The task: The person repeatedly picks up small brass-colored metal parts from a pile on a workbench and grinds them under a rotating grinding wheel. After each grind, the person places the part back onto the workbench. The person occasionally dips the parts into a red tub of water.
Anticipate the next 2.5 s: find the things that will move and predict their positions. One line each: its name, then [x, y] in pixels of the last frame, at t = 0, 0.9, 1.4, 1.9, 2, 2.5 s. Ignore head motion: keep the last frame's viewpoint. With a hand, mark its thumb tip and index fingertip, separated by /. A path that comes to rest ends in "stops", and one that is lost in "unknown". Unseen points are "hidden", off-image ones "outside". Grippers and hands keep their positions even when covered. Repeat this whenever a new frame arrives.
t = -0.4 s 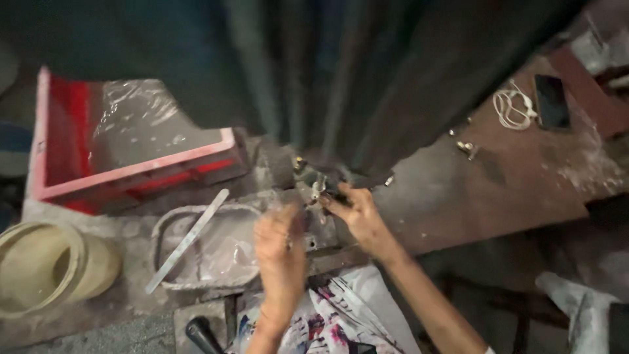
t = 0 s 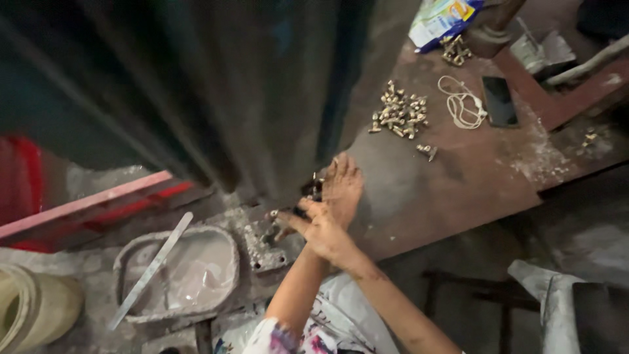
small brass valve fitting: [316, 187] [280, 208] [282, 211] [275, 210] [277, 204] [276, 209]
small brass plug: hidden hidden hidden [210, 283] [209, 276] [262, 280]
left hand: [354, 185]/[354, 169] [283, 265]/[284, 234] [354, 270]/[358, 257] [212, 298]/[216, 286] [215, 291]/[219, 282] [259, 288]/[253, 278]
right hand: [282, 217]/[283, 204] [286, 216]/[277, 208] [287, 219]/[284, 208] [281, 218]/[273, 209] stops

